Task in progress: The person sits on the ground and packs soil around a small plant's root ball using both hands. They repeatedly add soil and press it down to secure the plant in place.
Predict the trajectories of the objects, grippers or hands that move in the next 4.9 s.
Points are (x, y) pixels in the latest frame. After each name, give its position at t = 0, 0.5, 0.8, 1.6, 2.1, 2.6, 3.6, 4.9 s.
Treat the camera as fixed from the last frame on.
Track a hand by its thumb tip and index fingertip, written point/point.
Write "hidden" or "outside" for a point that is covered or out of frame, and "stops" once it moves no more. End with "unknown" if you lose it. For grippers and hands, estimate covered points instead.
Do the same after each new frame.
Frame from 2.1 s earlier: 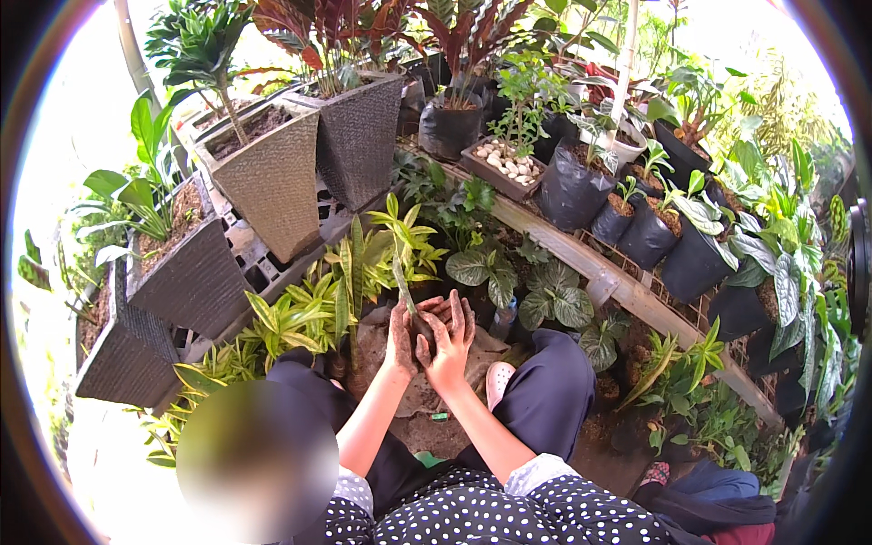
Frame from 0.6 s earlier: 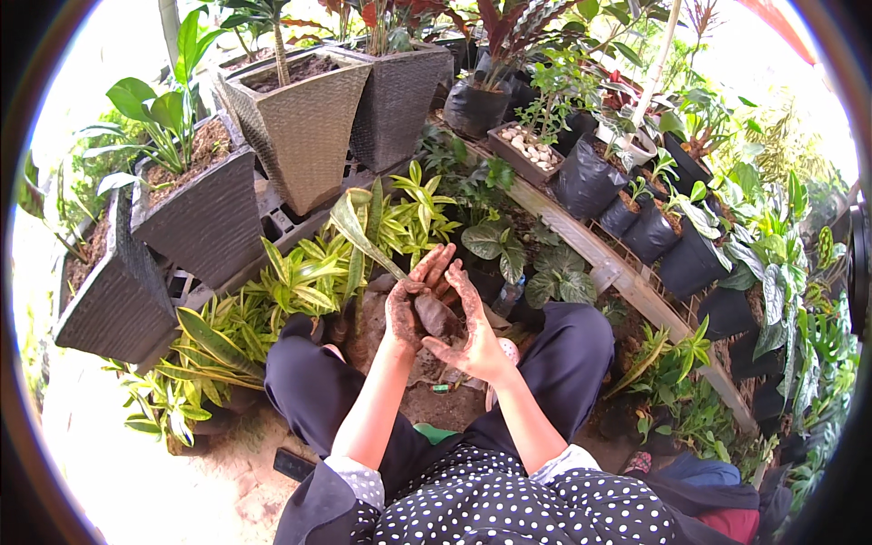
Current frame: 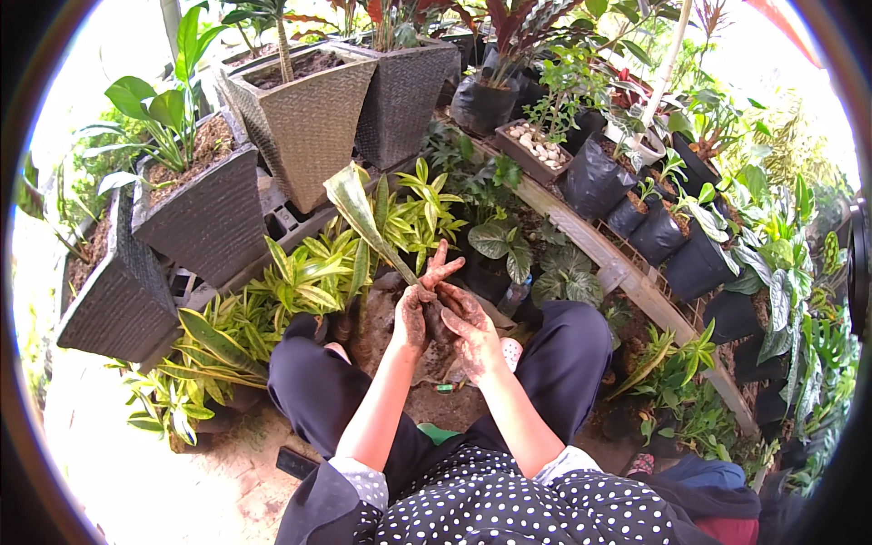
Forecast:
snake plant cutting with soil root ball: (426, 301) (429, 302) (430, 301) (424, 297) (423, 289) (421, 291) (426, 281) (430, 283)
left hand: (430, 293)/(459, 263) (402, 267)/(460, 261) (398, 267)/(454, 258) (392, 261)/(428, 276) (412, 267)/(425, 271) (415, 273)/(424, 277) (422, 268)/(434, 267) (422, 266)/(436, 263)
right hand: (446, 311)/(443, 285) (446, 306)/(438, 287) (440, 305)/(437, 288) (464, 298)/(446, 274) (436, 323)/(443, 287) (431, 319)/(441, 292) (452, 306)/(454, 286) (450, 316)/(446, 294)

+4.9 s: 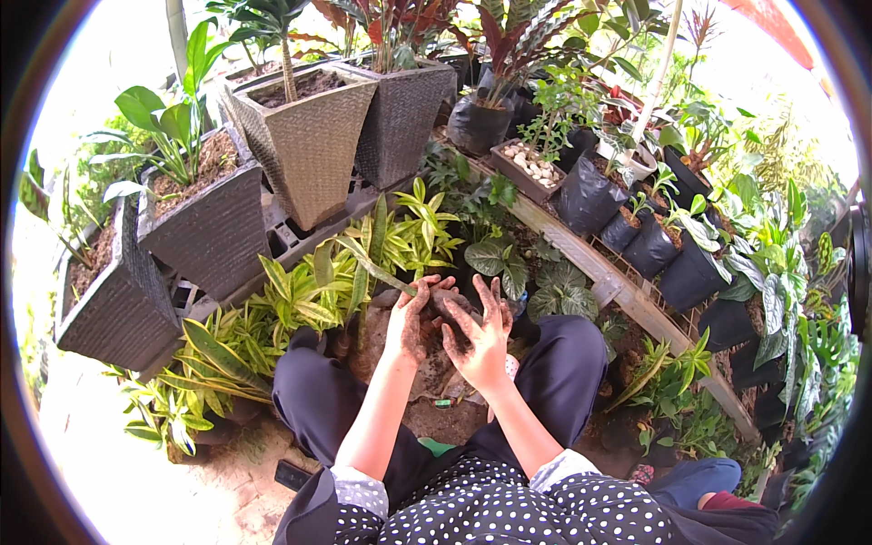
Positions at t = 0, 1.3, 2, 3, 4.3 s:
snake plant cutting with soil root ball: (429, 298) (410, 319) (375, 339) (363, 346) (364, 346)
left hand: (421, 281)/(434, 279) (395, 318)/(410, 310) (383, 335)/(387, 343) (370, 346)/(375, 351) (370, 344)/(377, 350)
right hand: (448, 329)/(445, 308) (409, 344)/(410, 318) (487, 327)/(484, 331) (405, 379)/(393, 372) (409, 371)/(400, 357)

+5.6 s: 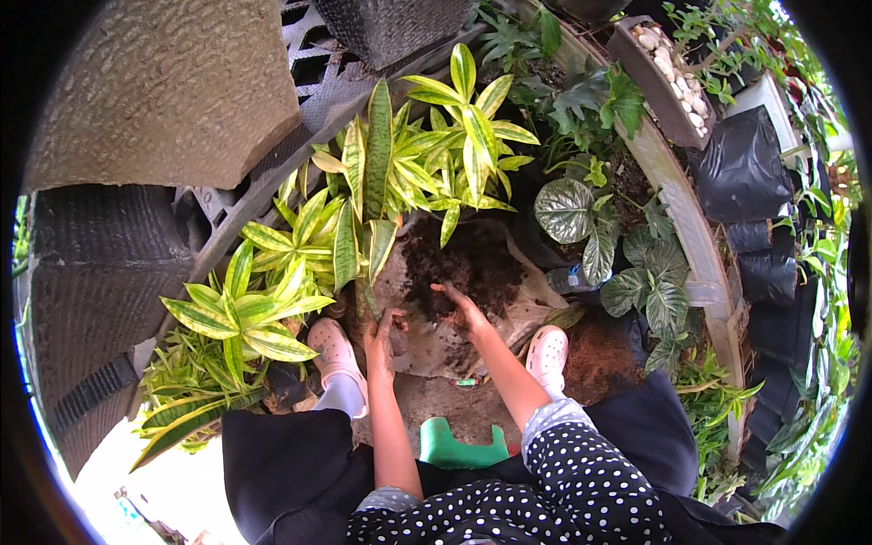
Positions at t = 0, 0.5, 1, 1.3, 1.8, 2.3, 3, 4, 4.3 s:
snake plant cutting with soil root ball: (377, 313) (412, 311) (435, 308) (434, 302) (384, 319) (403, 322) (404, 318) (372, 347) (379, 344)
clump of dark soil: hidden hidden hidden hidden hidden (450, 310) (447, 309) (470, 314) (483, 315)
left hand: (388, 310)/(399, 315) (421, 302)/(433, 307) (440, 286)/(451, 292) (459, 294)/(454, 292) (404, 317)/(399, 312) (428, 314)/(421, 308) (424, 309)/(420, 309) (387, 362)/(382, 350) (389, 360)/(384, 353)
right hand: (442, 290)/(433, 288) (461, 287)/(454, 285) (480, 291)/(474, 282) (471, 309)/(459, 287) (467, 305)/(456, 295) (441, 334)/(431, 313) (440, 332)/(434, 313) (462, 318)/(459, 307) (485, 301)/(473, 290)

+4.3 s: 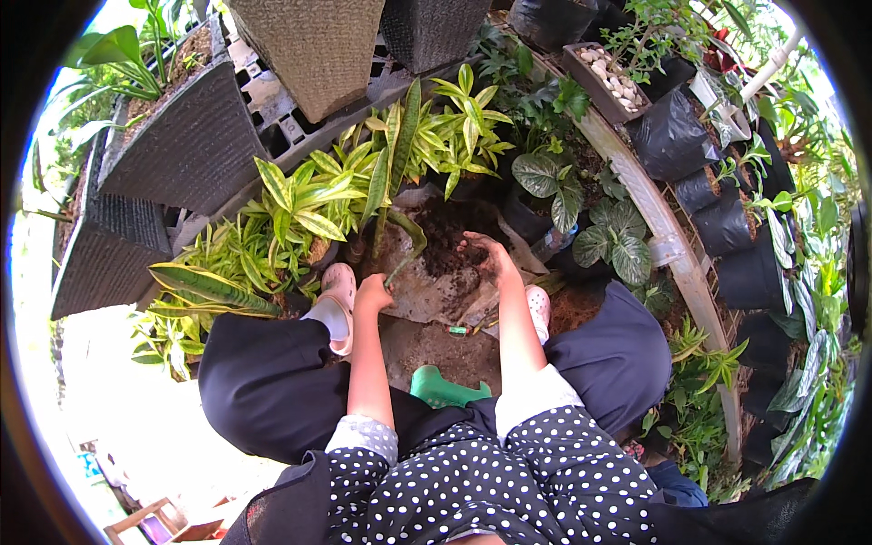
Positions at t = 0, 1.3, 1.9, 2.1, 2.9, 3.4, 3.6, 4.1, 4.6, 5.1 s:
snake plant cutting with soil root ball: (386, 283) (368, 226) (363, 190) (370, 182) (373, 163) (379, 166) (377, 165) (375, 167) stops
clump of dark soil: (473, 253) (477, 223) (496, 193) (500, 196) (514, 167) (496, 177) (509, 173) (497, 176) (508, 169) (496, 169)
left hand: (392, 298)/(389, 292) (382, 206)/(388, 216) (375, 150)/(390, 167) (380, 141)/(395, 159) (379, 125)/(393, 142) (385, 130)/(399, 147) stops
right hand: (474, 239)/(465, 233) (485, 215)/(475, 202) (492, 175)/(486, 174) (492, 192)/(489, 183) (512, 165)/(501, 153) (504, 171)/(492, 161) (495, 172)/(488, 162) (495, 163)/(484, 162) (489, 180)/(486, 156) (487, 183)/(480, 152)

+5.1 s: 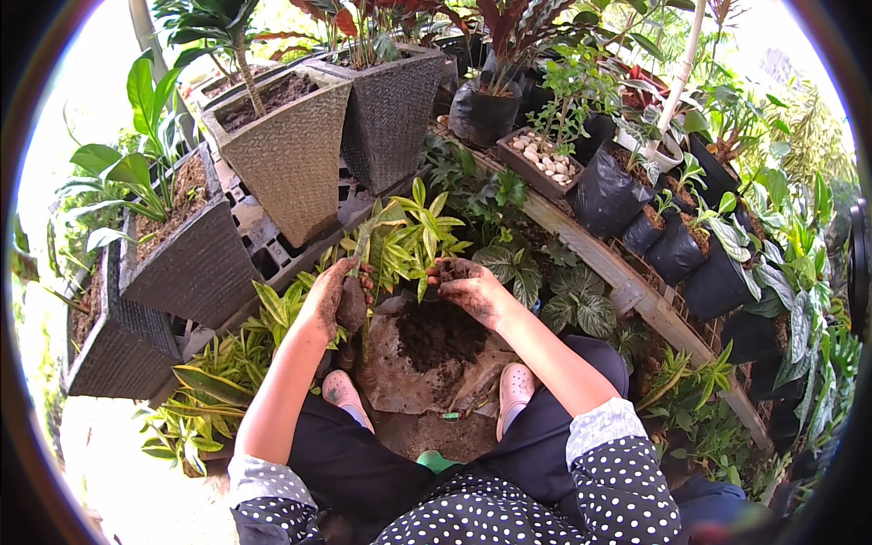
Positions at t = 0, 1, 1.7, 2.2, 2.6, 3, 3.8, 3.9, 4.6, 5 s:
clump of dark soil: (451, 272) (441, 286) (435, 289) (443, 290) (435, 285) stops
right hand: (444, 286)/(436, 260) (440, 279)/(431, 275) (440, 284)/(428, 275) (443, 272)/(428, 278) (442, 274)/(431, 269) (436, 285)/(427, 282) (441, 275)/(428, 275) stops

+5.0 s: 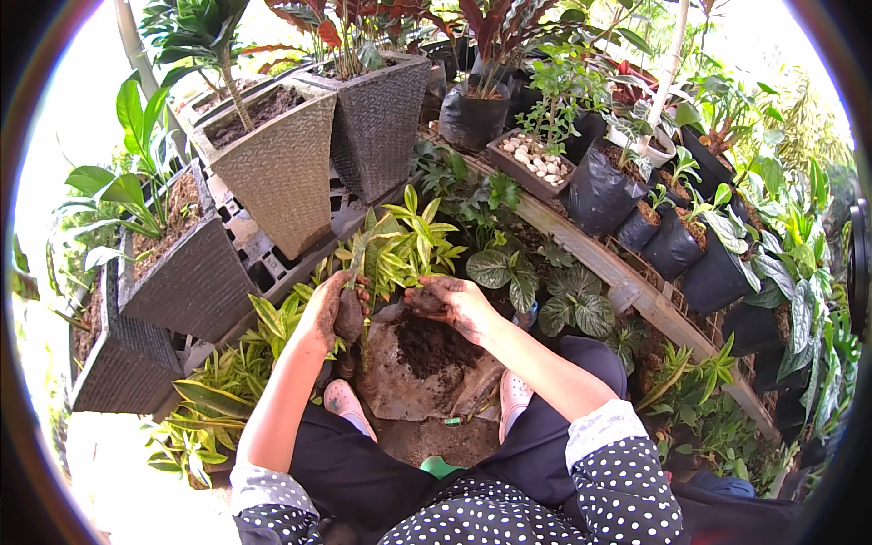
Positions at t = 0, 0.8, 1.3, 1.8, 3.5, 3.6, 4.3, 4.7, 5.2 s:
clump of dark soil: (428, 298) (416, 286) (436, 292) (439, 287) (441, 283) (440, 281) (434, 276) (428, 284) (425, 288)

